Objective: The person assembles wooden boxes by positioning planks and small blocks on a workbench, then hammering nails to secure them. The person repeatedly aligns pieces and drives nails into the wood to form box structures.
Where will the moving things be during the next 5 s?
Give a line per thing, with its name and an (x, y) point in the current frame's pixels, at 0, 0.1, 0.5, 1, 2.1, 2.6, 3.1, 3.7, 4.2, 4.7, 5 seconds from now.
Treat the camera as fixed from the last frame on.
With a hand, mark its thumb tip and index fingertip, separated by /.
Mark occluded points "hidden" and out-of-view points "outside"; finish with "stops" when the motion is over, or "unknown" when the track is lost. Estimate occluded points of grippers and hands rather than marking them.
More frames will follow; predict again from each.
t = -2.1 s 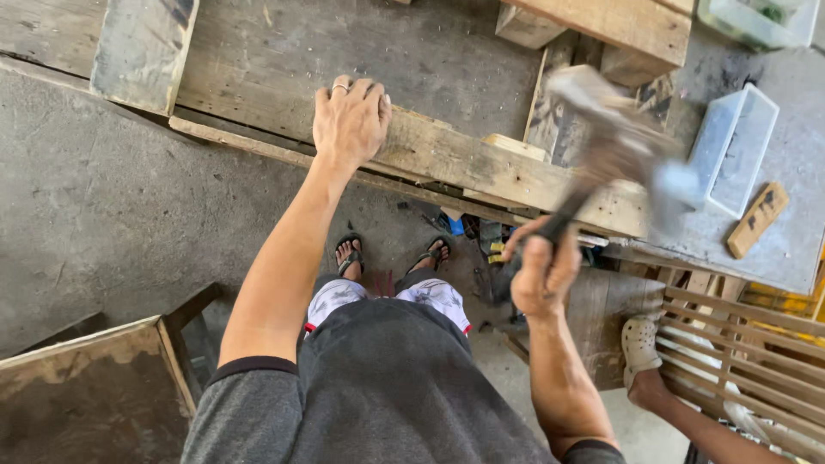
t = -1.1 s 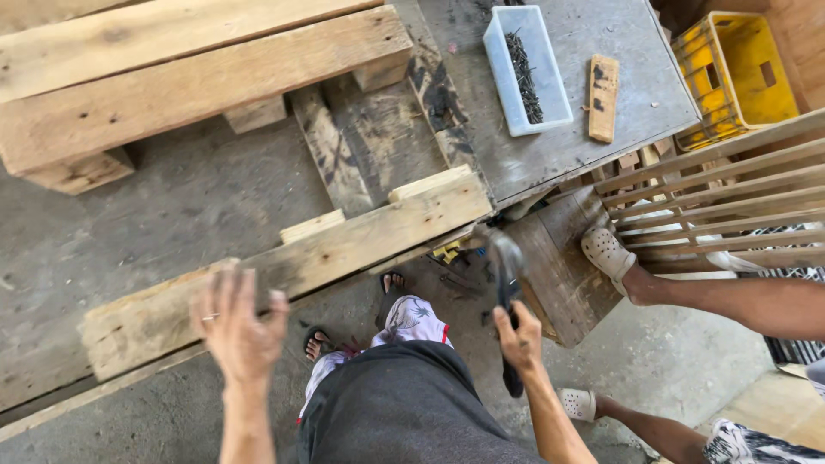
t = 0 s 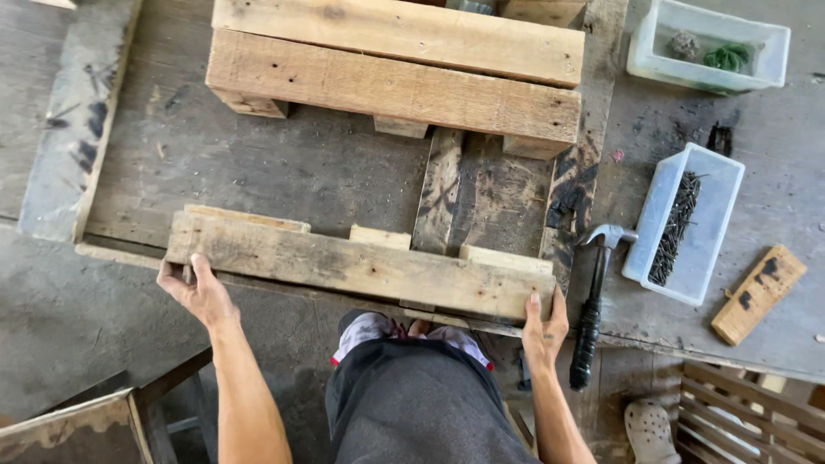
weathered plank with blocks nailed on: (361, 267) (363, 242) (391, 144) (401, 140) (407, 135) stops
large wooden block with dark and pale faces: hidden hidden hidden hidden outside outside outside outside (146, 187) (205, 171) (210, 170)
narrow grey-brown wooden block: hidden hidden hidden hidden outside outside outside outside (194, 185) (242, 171) (233, 171)
rough yellowish wooden block: hidden hidden hidden hidden outside outside outside (32, 33) (181, 272) (241, 237) (249, 239)
left hand: (193, 257)/(169, 253) (204, 230)/(175, 227) (243, 146)/(209, 148) (258, 136)/(223, 132) (131, 317)/(109, 312) outside outside outside (155, 211)/(166, 197) (200, 169)/(202, 167) (205, 169)/(205, 164)
right hand: (534, 295)/(553, 281) (540, 271)/(556, 257) (581, 159)/(591, 150) (591, 150)/(598, 142) (398, 255)/(398, 235) (198, 177)/(203, 151) outside outside (201, 242)/(262, 216) (246, 209)/(312, 188) (248, 224)/(317, 198)

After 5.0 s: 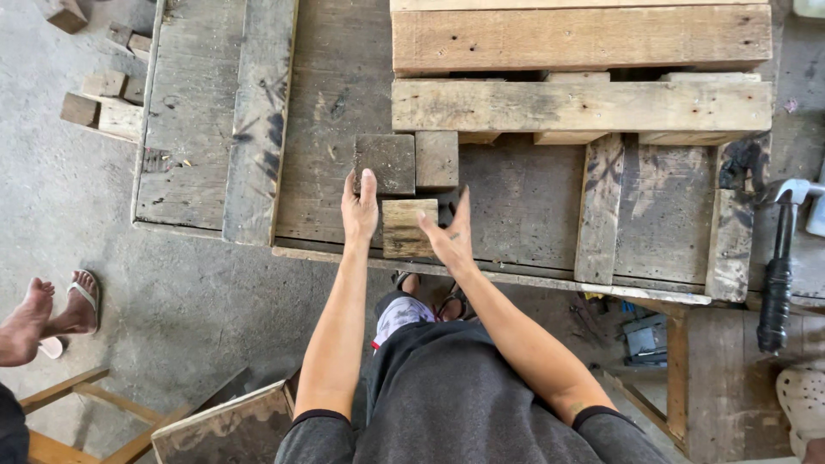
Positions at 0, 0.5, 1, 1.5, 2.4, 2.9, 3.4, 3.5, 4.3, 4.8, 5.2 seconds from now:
large wooden block with dark and pale faces: (384, 164) (386, 166) (387, 168) (389, 168) (397, 166) (396, 162) (401, 157) (400, 159) (332, 108) (387, 59) (381, 48)
rough yellowish wooden block: (410, 228) (454, 228) (510, 202) (497, 163) (502, 161) (504, 161) (512, 157) (511, 159) (531, 161) (533, 169) (536, 170)
left hand: (369, 165)/(354, 161) (372, 175)/(359, 166) (373, 178)/(357, 169) (378, 182)/(359, 171) (388, 177)/(373, 163) (390, 173)/(375, 158) (397, 166)/(381, 149) (398, 167)/(382, 151) (351, 152)/(319, 76) (389, 107)/(379, 24) (382, 99)/(378, 15)
right hand: (413, 213)/(468, 182) (494, 236)/(515, 207) (486, 221)/(556, 195) (467, 188)/(540, 160) (472, 180)/(545, 153) (474, 182)/(545, 156) (483, 181)/(552, 152) (483, 182)/(553, 153) (506, 187)/(571, 157) (508, 199)/(573, 169) (511, 202)/(575, 172)

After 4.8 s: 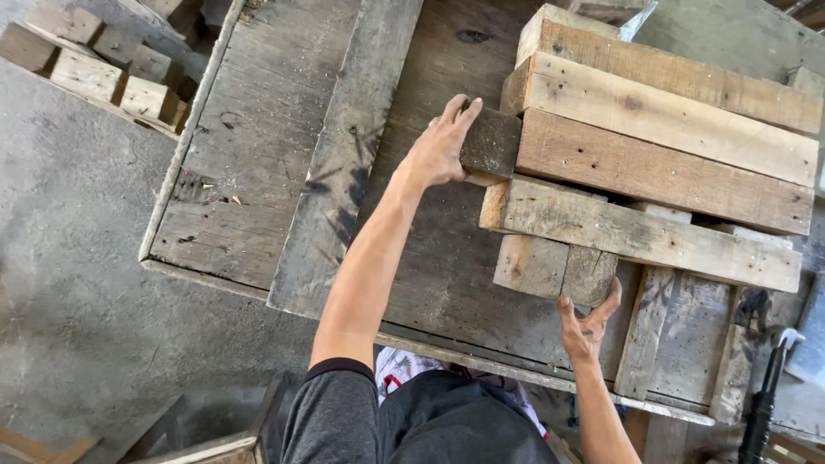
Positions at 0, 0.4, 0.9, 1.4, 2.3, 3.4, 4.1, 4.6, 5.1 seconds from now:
large wooden block with dark and pale faces: (490, 143) (489, 132) (495, 136) (483, 125) (495, 135) (487, 270) (470, 293) (469, 287) (450, 281)
narrow grey-brown wooden block: (534, 266) (534, 266) (534, 266) (534, 266) (534, 266) (534, 266) (547, 319) (571, 332) (587, 334)
rough yellowish wooden block: (589, 276) (593, 278) (594, 280) (592, 276) (597, 277) (578, 276) (558, 314) (569, 308) (550, 317)
left hand: (458, 176)/(477, 98) (454, 168)/(479, 88) (457, 163)/(482, 88) (469, 124)/(452, 115) (483, 136)/(456, 97) (460, 305)/(478, 232) (438, 328)/(462, 252) (439, 317)/(462, 246) (416, 311)/(444, 243)
right hand: (561, 299)/(617, 279) (564, 303)/(619, 283) (565, 305)/(623, 283) (564, 301)/(622, 281) (567, 302)/(627, 280) (547, 296)/(609, 279) (526, 334)/(588, 317) (509, 333)/(529, 265) (518, 282)/(528, 256)

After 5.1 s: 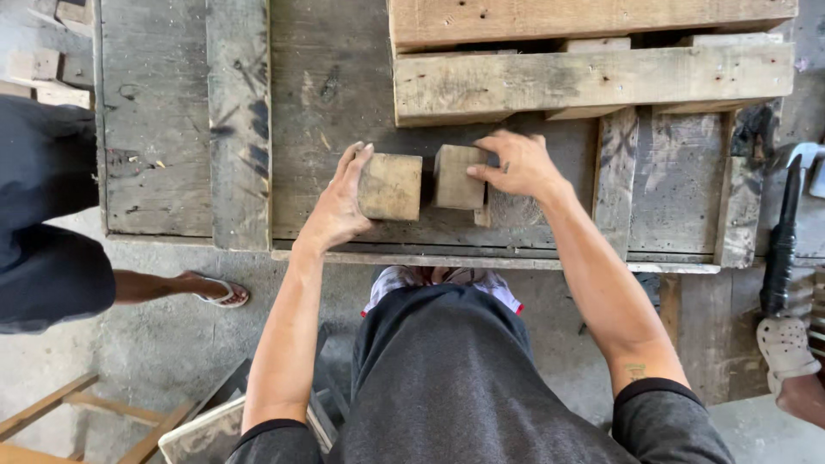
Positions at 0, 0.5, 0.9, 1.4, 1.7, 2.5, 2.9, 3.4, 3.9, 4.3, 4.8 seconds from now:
large wooden block with dark and pale faces: (391, 187) (401, 185) (400, 185) (400, 185) (400, 186) (423, 195) (424, 195) (423, 192) (426, 191) (425, 193) (416, 191)
narrow grey-brown wooden block: (460, 178) (504, 201) (504, 201) (504, 201) (504, 201) (504, 201) (504, 201) (504, 201) (504, 201) (504, 201) (472, 216)
rough yellowish wooden block: (513, 200) (498, 192) (501, 199) (502, 183) (502, 184) (519, 192) (518, 190) (527, 201) (522, 187) (522, 187) (528, 181)
left hand: (368, 225)/(371, 150) (381, 225)/(377, 145) (382, 228)/(375, 144) (384, 231)/(374, 146) (384, 230)/(377, 144) (406, 236)/(397, 154) (411, 237)/(396, 155) (411, 233)/(399, 151) (413, 210)/(415, 167) (401, 232)/(398, 149) (413, 227)/(378, 191)
right hand: (469, 172)/(480, 144) (473, 209)/(491, 145) (504, 201)/(523, 155) (503, 182)/(527, 146) (502, 184)/(531, 144) (483, 240)/(486, 155) (494, 240)/(509, 153) (526, 216)/(531, 156) (516, 178)/(541, 152) (476, 228)/(504, 147) (479, 224)/(479, 150)

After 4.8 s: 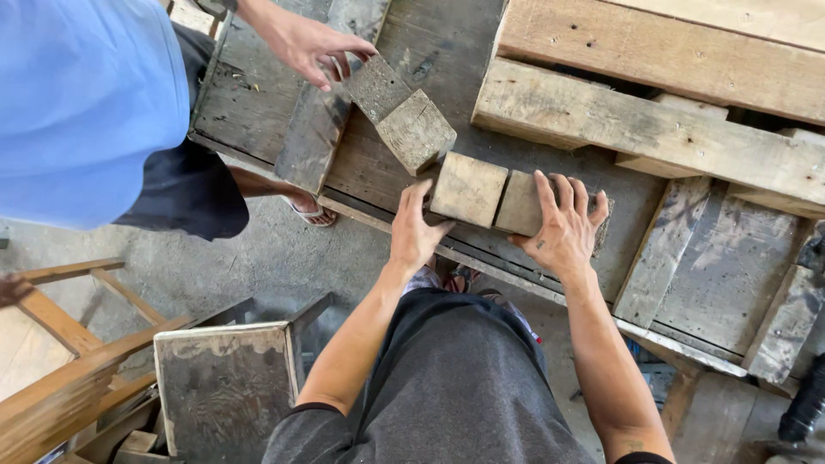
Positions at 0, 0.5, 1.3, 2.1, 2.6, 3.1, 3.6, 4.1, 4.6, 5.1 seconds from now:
large wooden block with dark and pale faces: (468, 189) (471, 169) (471, 169) (471, 169) hidden hidden hidden hidden hidden hidden
narrow grey-brown wooden block: (521, 204) (512, 201) (529, 202) (558, 217) (553, 219) (557, 220) (553, 221) (550, 220) stops
rough yellowish wooden block: (577, 219) (578, 221) (574, 221) (587, 234) (586, 233) (589, 239) stops
small dark grey wooden block: (376, 88) (376, 88) (376, 88) (376, 88) (362, 102) (498, 203) (505, 202) (490, 202) (495, 195) (502, 190)
left hand: (452, 225)/(432, 180) (434, 204)/(410, 188) (467, 214)/(428, 163) (405, 203)/(375, 165) (351, 133)/(343, 73) (462, 232)/(480, 176) (471, 225)/(490, 171) (452, 237)/(476, 155) (487, 202)/(477, 157) (484, 178)/(469, 163)
right hand: (514, 244)/(540, 174) (512, 244)/(542, 173) (512, 245)/(541, 174) (524, 251)/(559, 184) (524, 250)/(559, 185) (523, 255)/(558, 189) stops

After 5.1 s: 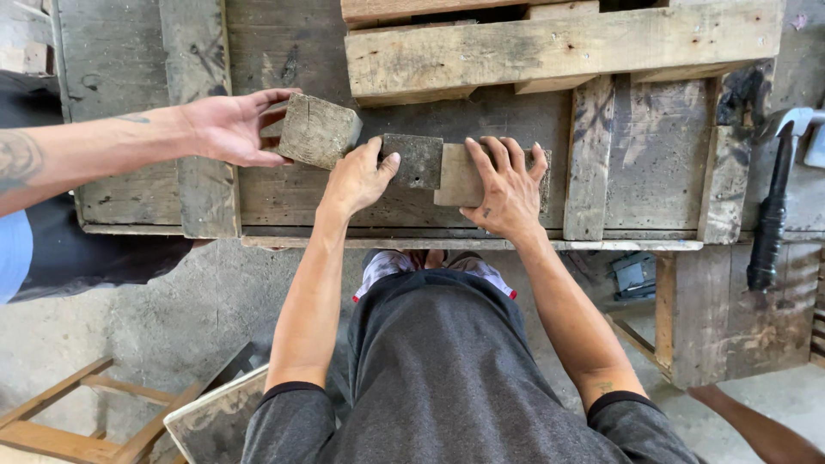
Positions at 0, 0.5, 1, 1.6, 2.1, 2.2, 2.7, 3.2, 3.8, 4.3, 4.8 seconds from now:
narrow grey-brown wooden block: (459, 175) (461, 178) (467, 182) (469, 186) (502, 200) (498, 198) (492, 190) (492, 190) (496, 186) (497, 189) hidden
rough yellowish wooden block: (520, 179) (509, 181) (513, 183) (513, 186) (554, 203) (553, 201) (604, 196) (679, 201) (679, 199) (708, 206) (708, 206)
small dark grey wooden block: (412, 161) (413, 162) (419, 175) (425, 183) (464, 196) (462, 195) (442, 191) (393, 192) (381, 190) (383, 182) (446, 205)
left hand: (397, 152)/(380, 142) (401, 197)/(407, 133) (408, 211)/(410, 146) (420, 221)/(427, 145) (465, 233)/(469, 165) (461, 229)/(471, 161) (428, 213)/(448, 147) (387, 222)/(386, 156) (465, 220)/(475, 146) (403, 213)/(355, 164) (452, 245)/(422, 178)
right hand: (463, 214)/(470, 140) (497, 231)/(528, 145) (495, 226)/(523, 148) (482, 228)/(492, 152) (510, 239)/(527, 166) (512, 239)/(531, 164) (593, 233)/(629, 156) (665, 238)/(689, 168) (651, 234)/(688, 159) (486, 238)/(501, 159) (453, 253)/(461, 189)

